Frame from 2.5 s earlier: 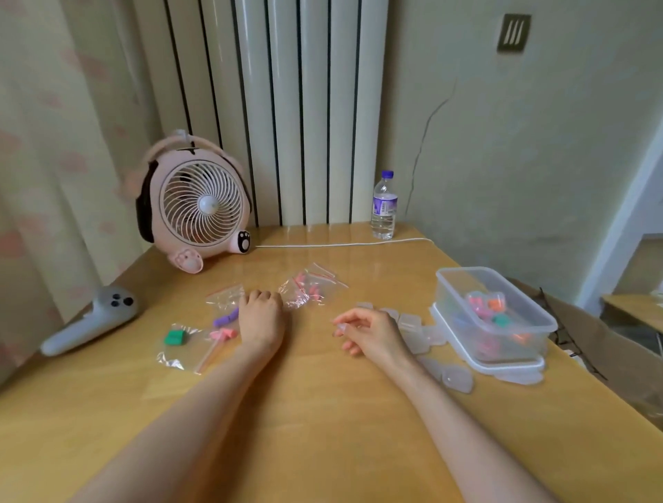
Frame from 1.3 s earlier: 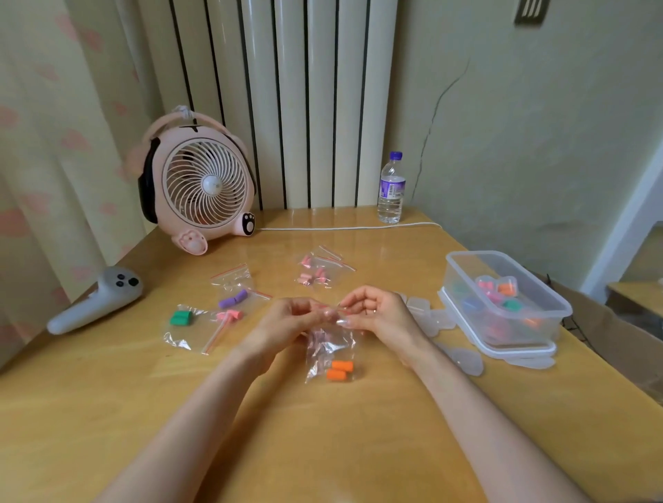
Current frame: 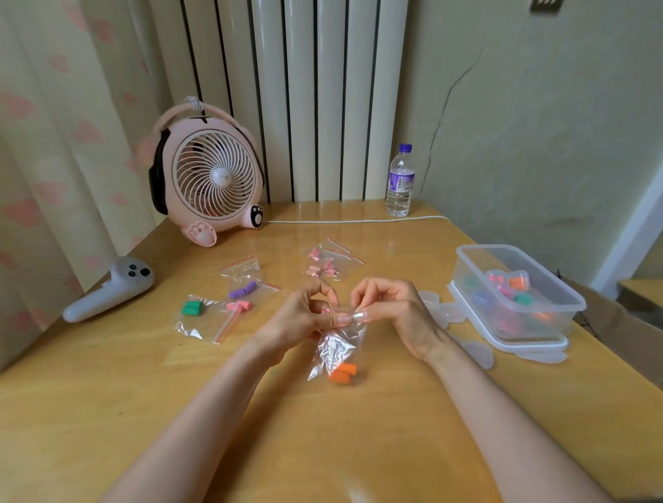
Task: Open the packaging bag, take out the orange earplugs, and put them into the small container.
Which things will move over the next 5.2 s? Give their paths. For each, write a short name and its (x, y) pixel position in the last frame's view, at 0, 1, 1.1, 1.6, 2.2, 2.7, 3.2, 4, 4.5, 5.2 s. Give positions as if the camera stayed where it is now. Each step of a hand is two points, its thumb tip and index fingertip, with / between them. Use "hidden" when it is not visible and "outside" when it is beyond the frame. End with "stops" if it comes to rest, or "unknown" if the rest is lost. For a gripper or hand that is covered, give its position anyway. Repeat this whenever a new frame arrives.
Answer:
clear zip bag for orange earplugs: (338, 347) (350, 343) (353, 343) (332, 292) (353, 301) (351, 294) (335, 267) (324, 278) stops
pair of orange earplugs: (343, 372) (357, 360) (364, 359) (351, 295) (348, 306) (331, 314) stops
small clear hinged case: (380, 286) (380, 286) (380, 286) (380, 286) (380, 286) (380, 286) (380, 286) (377, 283) (326, 292) (307, 289)
left hand: (351, 322)/(338, 305) (341, 311)/(342, 300) (341, 314)/(340, 312) (304, 279)/(297, 290) (331, 323)/(312, 293) (344, 336)/(327, 291) (311, 284)/(311, 265) (307, 297)/(310, 289) (339, 305)/(321, 284) (321, 305)/(296, 286)
right hand: (360, 320)/(365, 317) (348, 311)/(352, 309) (348, 308)/(351, 305) (357, 303)/(358, 306) (368, 293)/(379, 297) (376, 278)/(382, 283) (378, 277)/(378, 279) (373, 293)/(359, 283) (328, 299)/(322, 268) (345, 313)/(333, 295)

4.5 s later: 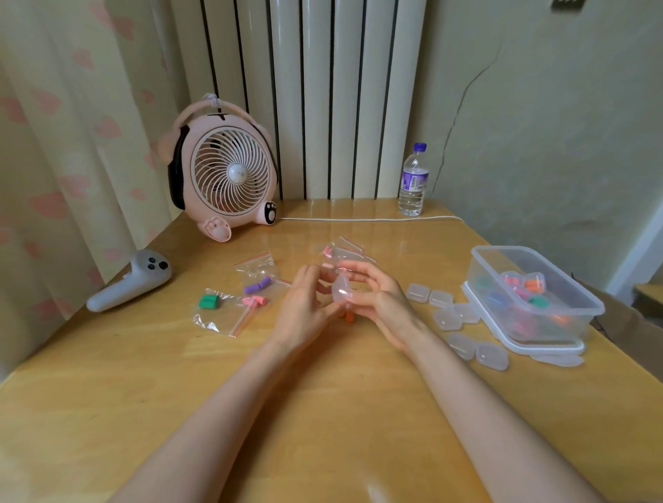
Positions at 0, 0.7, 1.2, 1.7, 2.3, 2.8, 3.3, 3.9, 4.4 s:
pair of orange earplugs: (349, 316) (349, 316) (349, 307) (346, 294) (351, 287) (354, 284) (350, 302) (354, 309) hidden
small clear hinged case: (341, 289) (322, 286) (322, 287) (327, 297) (331, 291) (332, 293) (336, 292) (347, 301) (350, 299)
left hand: (354, 302)/(335, 281) (335, 302)/(311, 282) (336, 300)/(319, 280) (337, 309)/(328, 286) (340, 295)/(328, 283) (344, 303)/(334, 284) (347, 300)/(333, 280) (353, 309)/(342, 288) (352, 301)/(345, 278)
right hand: (343, 296)/(337, 266) (358, 311)/(347, 292) (345, 313)/(342, 303) (345, 299)/(337, 290) (348, 292)/(350, 287) (352, 289)/(351, 283) (348, 303)/(341, 297) (355, 301)/(349, 274) (346, 300)/(350, 279)

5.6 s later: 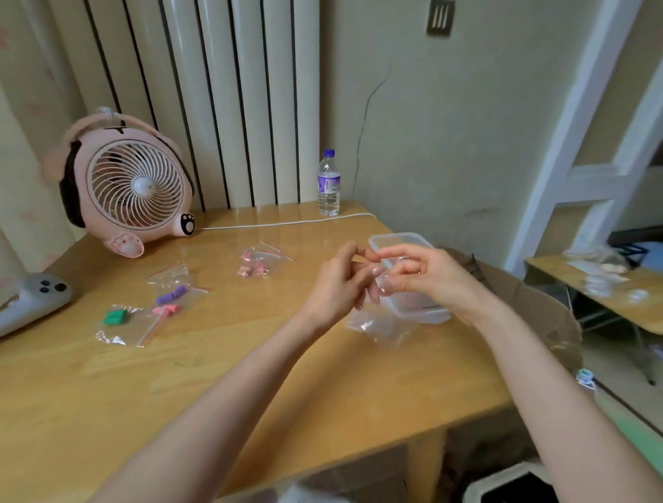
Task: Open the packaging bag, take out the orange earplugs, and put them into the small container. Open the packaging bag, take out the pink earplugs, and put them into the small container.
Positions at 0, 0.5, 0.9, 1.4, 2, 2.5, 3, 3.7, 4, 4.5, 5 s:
clear zip bag for orange earplugs: (379, 316) outside outside outside hidden hidden hidden hidden hidden hidden hidden
clear zip bag for pale pink earplugs: (253, 270) (253, 270) (253, 270) (253, 270) (253, 270) (253, 270) (255, 270) (241, 300) (239, 314) (241, 322) (253, 324)
pale pink earplug: (245, 270) (245, 270) (245, 270) (245, 270) (245, 270) (245, 270) (245, 270) (243, 316) (242, 333) (238, 334) (254, 343)
pale pink earplug: (243, 274) (243, 274) (243, 274) (243, 274) (243, 274) (243, 274) (243, 274) (247, 322) (243, 341) (237, 342) (255, 352)
left hand: (375, 267)/(371, 264) (547, 345)/(550, 350) (625, 394)/(630, 399) (596, 367)/(602, 370) (385, 301)/(385, 297) (229, 295)/(228, 292) (217, 295)/(213, 293) (222, 282)/(215, 269) (233, 292)/(230, 273) (241, 302)/(232, 289) (244, 298)/(241, 285)
right hand: (382, 289)/(372, 259) (620, 365)/(641, 362) outside (598, 430)/(586, 420) (402, 273)/(393, 272) (277, 283)/(265, 280) (263, 263)/(274, 250) (251, 290)/(234, 260) (254, 290)/(246, 271) (248, 307)/(248, 289) (259, 297)/(258, 283)

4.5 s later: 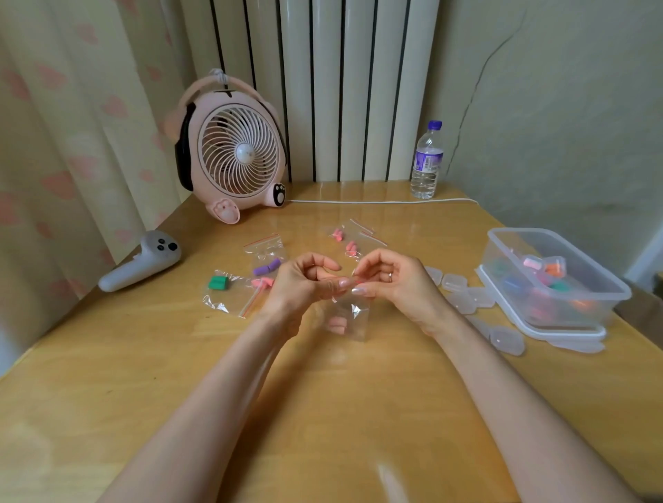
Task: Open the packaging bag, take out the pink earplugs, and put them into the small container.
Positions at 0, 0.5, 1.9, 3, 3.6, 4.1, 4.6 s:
clear zip bag for pale pink earplugs: (345, 310) (358, 315) (353, 327) (349, 292) (379, 262) (376, 266) (376, 266)
pale pink earplug: (338, 322) (355, 335) (354, 346) (342, 308) (355, 297) stops
pale pink earplug: (336, 329) (355, 344) (354, 351) (332, 313) (339, 314) stops
small clear hinged case: (433, 275) (433, 275) (433, 275) (433, 275) (433, 275) (429, 275) (359, 281)
left hand: (346, 288)/(338, 272) (351, 285)/(347, 269) (352, 289)/(344, 287) (326, 297)/(323, 307) (322, 295)/(327, 292) (335, 288)/(337, 286) (340, 294)/(342, 270)
right hand: (353, 294)/(357, 276) (365, 285)/(368, 271) (359, 307)/(356, 294) (379, 270)/(378, 268) (405, 247)/(404, 243) (426, 283)/(421, 264) (356, 298)/(355, 260)

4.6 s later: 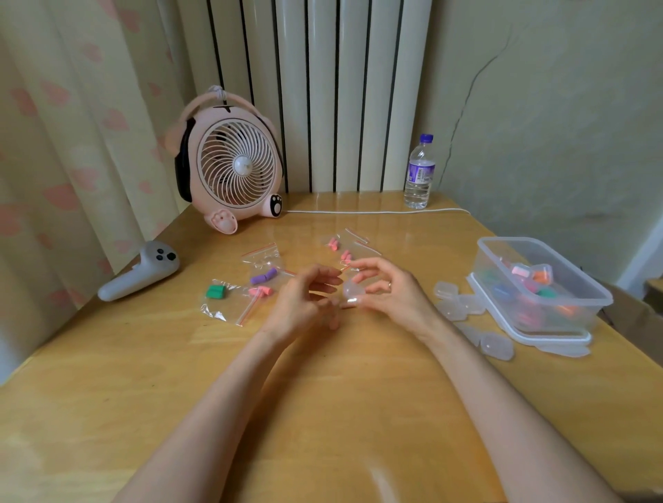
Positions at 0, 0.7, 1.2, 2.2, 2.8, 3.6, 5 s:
pale pink earplug: (334, 322) (334, 322) (334, 322) hidden hidden hidden (352, 311)
small clear hinged case: (353, 289) (323, 277) (307, 285) (321, 293) (326, 285) (333, 284) (348, 297)
left hand: (335, 302)/(337, 279) (336, 283)/(326, 258) (321, 288)/(308, 275) (333, 303)/(316, 288) (338, 295)/(330, 273) (340, 298)/(331, 274) (357, 313)/(339, 287)
right hand: (350, 305)/(349, 269) (356, 288)/(346, 276) (346, 298)/(336, 297) (341, 309)/(341, 299) (340, 309)/(337, 295) (348, 299)/(344, 281) (350, 296)/(348, 291)

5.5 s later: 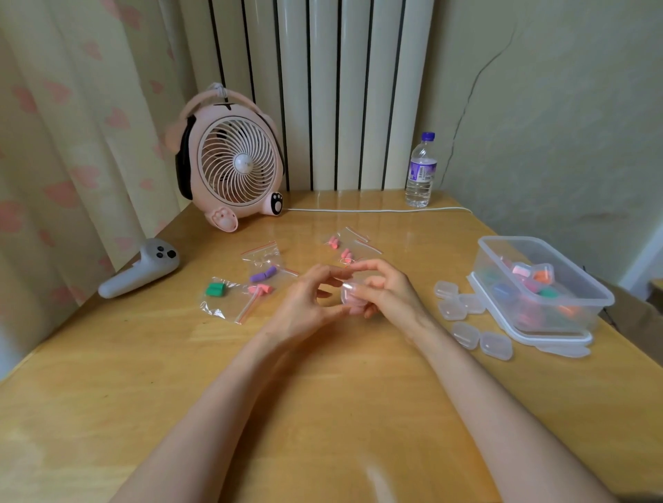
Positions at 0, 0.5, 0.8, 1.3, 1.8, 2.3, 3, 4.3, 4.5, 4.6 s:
clear zip bag for pale pink earplugs: (365, 272) (365, 272) (365, 272) (378, 280) (440, 300) outside outside hidden hidden hidden
pale pink earplug: (355, 304) (355, 291) (385, 266) hidden hidden hidden hidden hidden hidden hidden
pale pink earplug: (355, 310) (354, 295) (383, 272) hidden hidden hidden hidden hidden hidden hidden
small clear hinged case: (353, 298) (356, 289) (387, 265) (523, 260) hidden hidden hidden hidden hidden hidden
left hand: (358, 308)/(354, 278) (309, 283)/(308, 277) (350, 293)/(354, 291) (367, 303)/(371, 287) (425, 287)/(434, 277) (607, 337)/(622, 338) outside (405, 302)/(400, 295) (373, 287)/(367, 276) (370, 283)/(364, 271)
right hand: (348, 289)/(350, 271) (354, 291)/(354, 279) (381, 269)/(382, 259) (511, 259)/(512, 247) (455, 280)/(451, 255) outside outside (500, 302)/(492, 299) (445, 288)/(437, 286) (431, 283)/(422, 281)

